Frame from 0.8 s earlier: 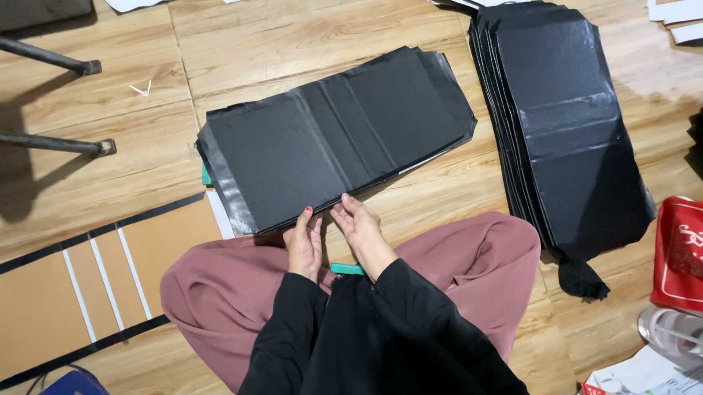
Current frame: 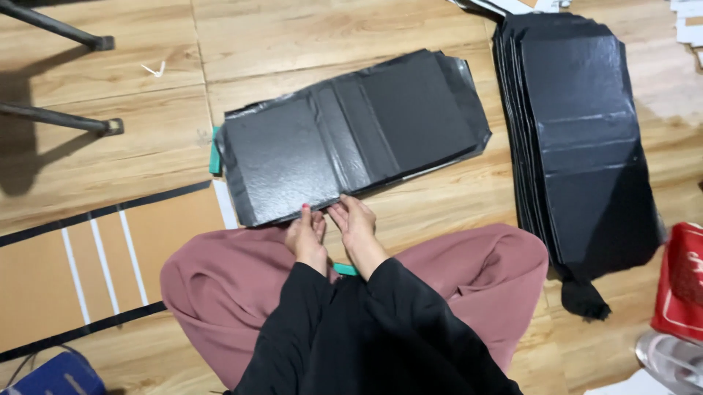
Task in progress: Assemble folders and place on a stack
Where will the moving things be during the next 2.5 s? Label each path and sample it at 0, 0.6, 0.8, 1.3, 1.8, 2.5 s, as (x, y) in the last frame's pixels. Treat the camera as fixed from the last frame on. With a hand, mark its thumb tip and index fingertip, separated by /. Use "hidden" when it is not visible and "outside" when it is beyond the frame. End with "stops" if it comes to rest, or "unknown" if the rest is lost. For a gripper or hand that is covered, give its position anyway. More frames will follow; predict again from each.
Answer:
right hand: (341, 196)/(345, 196) (382, 188)/(381, 188) (380, 184)/(378, 186) (365, 182)/(360, 189) (345, 189)/(347, 190) (344, 195)/(352, 193)

